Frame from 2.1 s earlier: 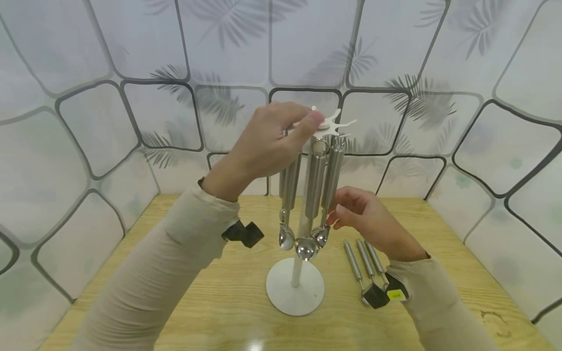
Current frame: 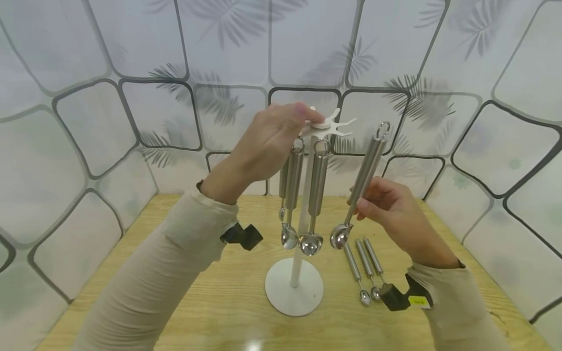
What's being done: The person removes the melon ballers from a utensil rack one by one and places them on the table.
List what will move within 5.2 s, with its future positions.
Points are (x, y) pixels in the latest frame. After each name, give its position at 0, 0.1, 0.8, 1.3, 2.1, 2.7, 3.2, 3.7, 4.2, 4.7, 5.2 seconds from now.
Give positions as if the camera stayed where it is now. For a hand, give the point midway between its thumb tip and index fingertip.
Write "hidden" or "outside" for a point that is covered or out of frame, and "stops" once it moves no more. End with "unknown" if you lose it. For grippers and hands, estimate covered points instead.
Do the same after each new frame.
large steel melon baller: (361, 187) (363, 187) (370, 200) (375, 213) (386, 234) (391, 245) (393, 250) (392, 256) (390, 258) (389, 263) (388, 264)
right hand: (353, 202) (354, 203) (365, 210) (373, 219) (385, 232) (388, 243) (391, 252) (390, 258) (389, 261) stops

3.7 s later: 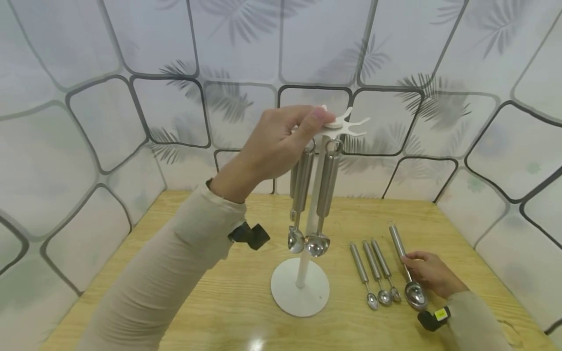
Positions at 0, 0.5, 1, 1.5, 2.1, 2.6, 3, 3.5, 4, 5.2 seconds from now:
right hand: (399, 261) (398, 264) (398, 268) (398, 267) (401, 263) (395, 238) (383, 227) (367, 223) (349, 215) (324, 208)

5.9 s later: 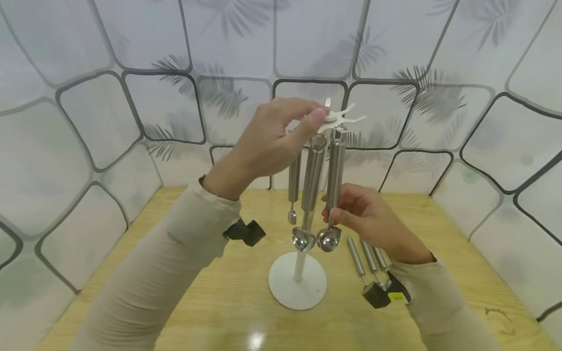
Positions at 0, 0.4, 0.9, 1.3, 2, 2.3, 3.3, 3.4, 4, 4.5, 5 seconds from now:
large steel melon baller: (335, 190) (342, 187) (355, 188) (368, 185) (389, 191) (396, 196) (407, 214) (407, 217) (411, 230) (414, 239) (409, 247)
right hand: (326, 210) (332, 206) (350, 208) (360, 206) (383, 208) (390, 209) (403, 224) (404, 226) (408, 233) (410, 244) (407, 251)

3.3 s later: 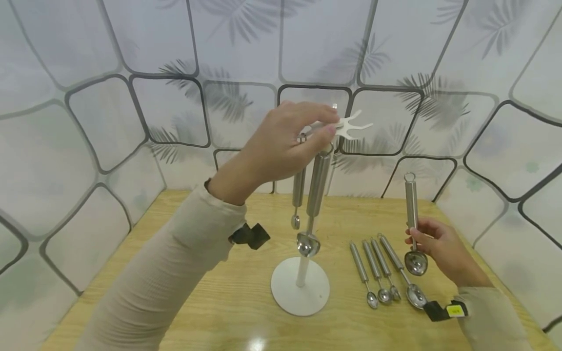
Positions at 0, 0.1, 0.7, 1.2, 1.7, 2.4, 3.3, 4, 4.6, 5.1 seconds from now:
large steel melon baller: (413, 220) (412, 224) (417, 236) (418, 245) (414, 253) (412, 261) stops
right hand: (408, 230) (409, 231) (412, 239) (414, 250) (411, 257) (409, 265) (408, 268) (413, 252) (401, 226) (386, 216)

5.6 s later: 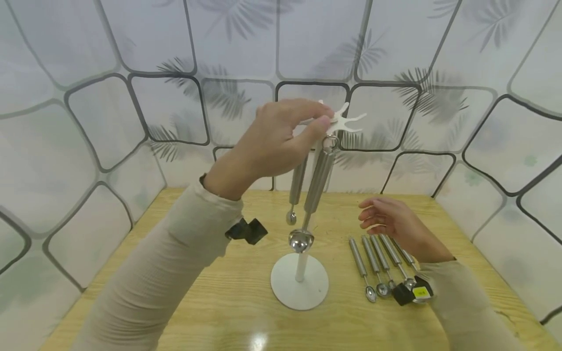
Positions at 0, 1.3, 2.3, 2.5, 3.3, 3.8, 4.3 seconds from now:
large steel melon baller: (314, 193) (333, 191) (348, 190) (357, 188) (389, 202) (410, 210) (420, 222)
right hand: (366, 204) (334, 202) (343, 205) (351, 205) (384, 210) (406, 216) (419, 223)

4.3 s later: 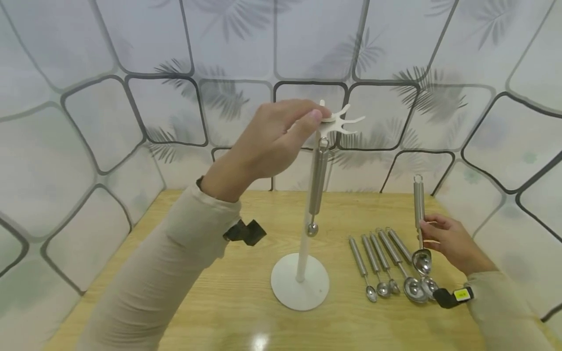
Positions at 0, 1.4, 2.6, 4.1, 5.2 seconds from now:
large steel melon baller: (420, 221) (430, 251) (423, 258) (423, 257) hidden
small steel melon baller: (318, 187) (318, 187) (318, 187) (318, 187) (337, 186)
right hand: (419, 222) (426, 251) (420, 258) (400, 203) (345, 188)

